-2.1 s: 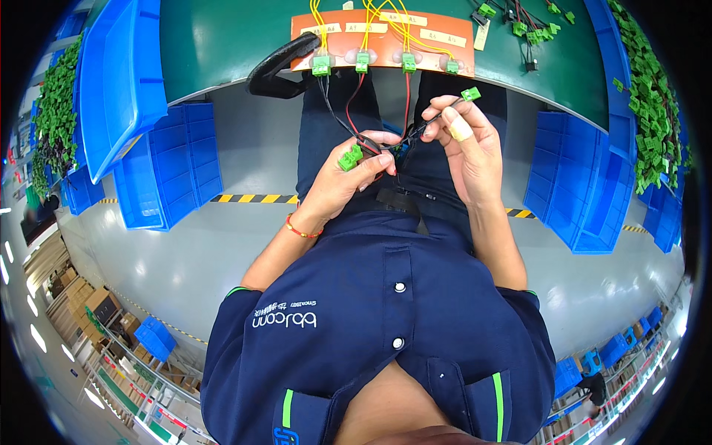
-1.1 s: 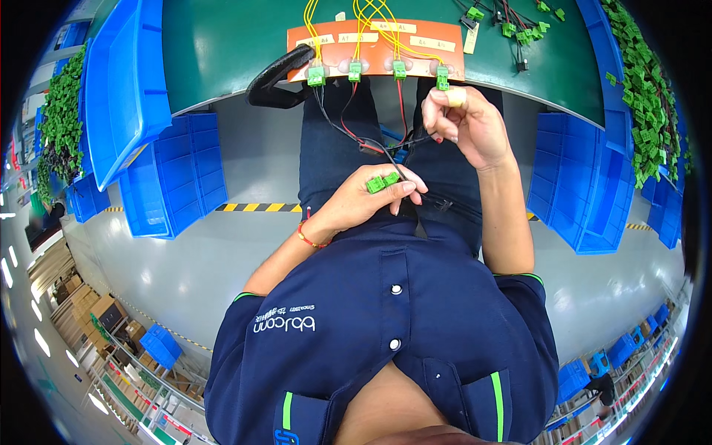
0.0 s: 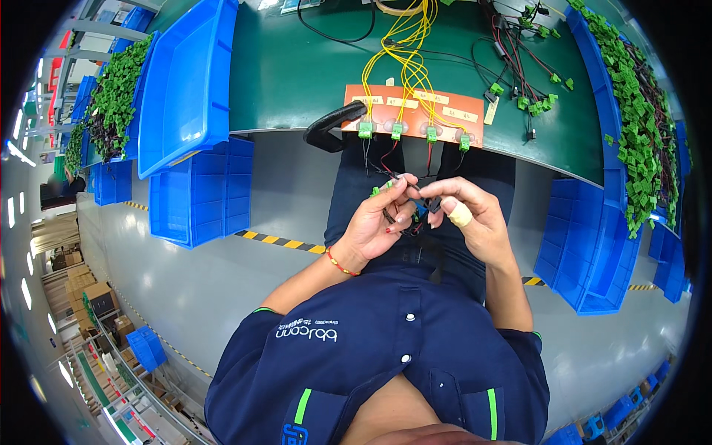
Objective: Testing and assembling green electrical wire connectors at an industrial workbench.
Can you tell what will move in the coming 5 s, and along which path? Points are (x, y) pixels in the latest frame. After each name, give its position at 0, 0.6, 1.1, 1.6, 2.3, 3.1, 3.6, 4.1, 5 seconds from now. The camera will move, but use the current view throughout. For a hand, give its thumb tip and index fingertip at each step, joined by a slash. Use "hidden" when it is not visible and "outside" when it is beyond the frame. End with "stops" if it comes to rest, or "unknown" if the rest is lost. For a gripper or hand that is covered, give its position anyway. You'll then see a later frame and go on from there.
bunch of wire harnesses with green connectors: (383, 189) (333, 176) (352, 164) (354, 170) (353, 175) (355, 160) (350, 152) (376, 200) (388, 189)
red and black wire harness with green connectors: (409, 185) (402, 177) (402, 187) (402, 190) (402, 189) (404, 188) (404, 188) (414, 207) (413, 209)
left hand: (396, 178)/(413, 181) (349, 154)/(366, 143) (374, 150)/(396, 152) (379, 159)/(395, 158) (380, 164)/(390, 166) (380, 148)/(397, 149) (375, 137)/(396, 147) (392, 192)/(402, 213) (412, 186)/(439, 198)
right hand: (443, 203)/(428, 194) (467, 190)/(458, 185) unknown

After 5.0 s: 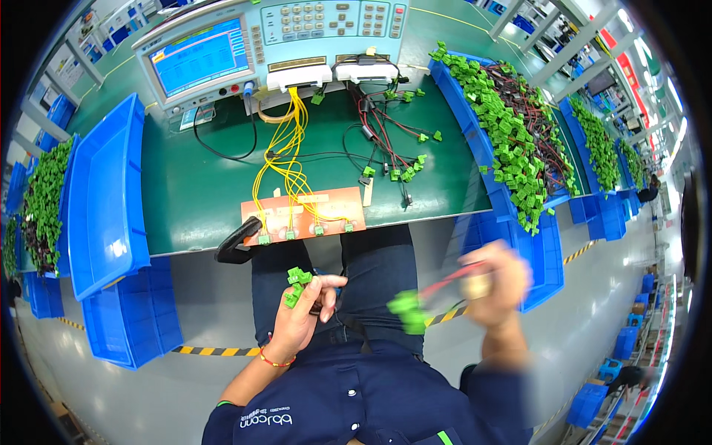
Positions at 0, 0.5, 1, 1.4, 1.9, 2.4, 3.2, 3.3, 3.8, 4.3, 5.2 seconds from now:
bunch of wire harnesses with green connectors: (296, 287) (285, 278) (288, 278) (297, 279) (270, 287) (253, 275) (257, 271) (255, 271) (253, 264) (274, 289) (283, 298)
red and black wire harness with green connectors: (447, 284) (326, 263) (317, 268) (325, 275) (304, 287) (301, 276) (294, 273) (291, 275) (288, 270) (291, 271) (294, 286)
left hand: (314, 280)/(342, 281) (306, 268)/(319, 250) (309, 268)/(320, 266) (317, 274)/(325, 278) (291, 275)/(299, 267) (266, 264)/(287, 260) (272, 259)/(284, 255) (271, 258)/(284, 256) (267, 253)/(277, 253) (289, 282)/(292, 273) (301, 296)/(307, 291)
right hand: (473, 259)/(475, 257) (337, 277)/(345, 282) (322, 281)/(322, 254) (324, 275)/(318, 264) (305, 282)/(303, 275) (337, 271)/(313, 258) (311, 265)/(306, 261) (305, 260)/(302, 257) (298, 258)/(296, 255) (300, 259)/(290, 259) (301, 245)/(289, 252)

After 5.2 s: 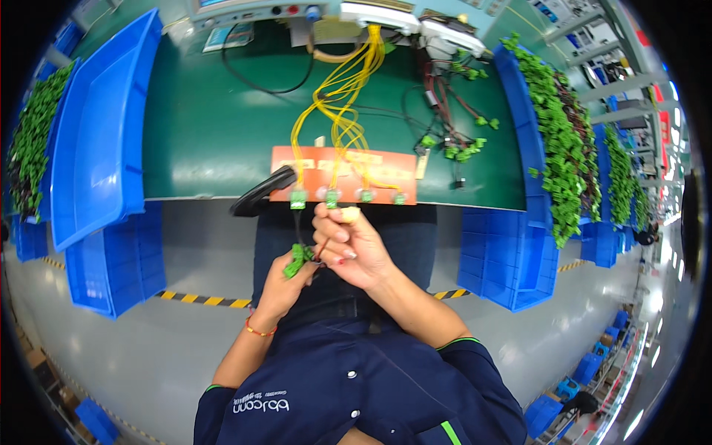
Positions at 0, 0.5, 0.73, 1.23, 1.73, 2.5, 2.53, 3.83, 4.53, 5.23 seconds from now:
bunch of wire harnesses with green connectors: (296, 261) (304, 257) (304, 259) (307, 255) (276, 289) (340, 273) stops
red and black wire harness with green connectors: (315, 251) (325, 249) (328, 250) (338, 256) (348, 242) (346, 248) (344, 248) (343, 244) (348, 241) (340, 245)
left hand: (317, 262)/(323, 257) (322, 259)/(326, 256) (323, 260)/(325, 259) (329, 251)/(334, 247) (299, 265)/(304, 247) (359, 270)/(365, 266) (357, 269)/(363, 265) (361, 266)/(362, 259) stops
right hand: (337, 208)/(322, 214) (330, 268)/(327, 244) (334, 259)/(334, 245) (357, 285)/(352, 274) (423, 240)/(425, 236) (373, 241)/(361, 234) (373, 237)/(360, 233) (367, 218)/(347, 220) (367, 224)/(352, 227) (388, 224)/(381, 218)

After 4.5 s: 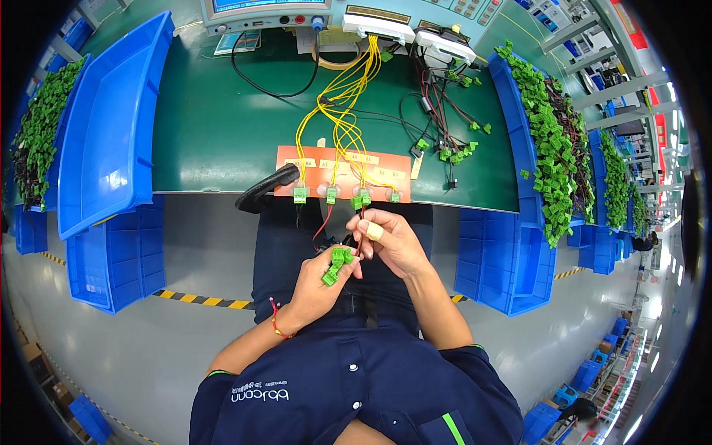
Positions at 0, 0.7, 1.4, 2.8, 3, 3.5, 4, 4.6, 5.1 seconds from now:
bunch of wire harnesses with green connectors: (337, 266) (338, 265) (338, 266) (280, 260) (285, 254) (293, 252) (301, 255) (306, 270) (302, 261)
red and black wire harness with green connectors: (346, 238) (339, 241) (340, 241) (329, 250) (331, 248) (328, 247) (336, 243) (343, 237) (343, 238)
left hand: (355, 261)/(356, 255) (353, 264)/(354, 254) (354, 262)/(355, 255) (298, 246)/(302, 234) (301, 243)/(302, 227) (312, 244)/(312, 226) (319, 249)/(323, 248) (329, 265)/(337, 269) (323, 255)/(337, 260)
right hand: (365, 222)/(350, 225) (385, 222)/(378, 216) (388, 225)/(377, 217) (402, 208)/(375, 213) (387, 219)/(370, 225) (382, 215)/(367, 224) (386, 213)/(379, 233) (382, 208)/(374, 210) (383, 274)/(368, 266)

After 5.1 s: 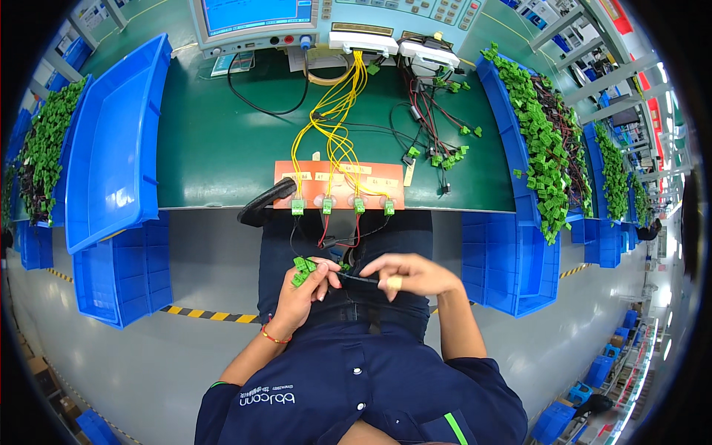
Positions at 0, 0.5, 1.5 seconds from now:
bunch of wire harnesses with green connectors: (304, 270) (251, 255) (309, 260)
red and black wire harness with green connectors: (343, 247) (341, 249) (352, 270)
left hand: (324, 265)/(338, 269) (272, 241)/(283, 232) (327, 254)/(341, 269)
right hand: (383, 280)/(368, 273) (422, 251)/(400, 255) (369, 247)/(355, 265)

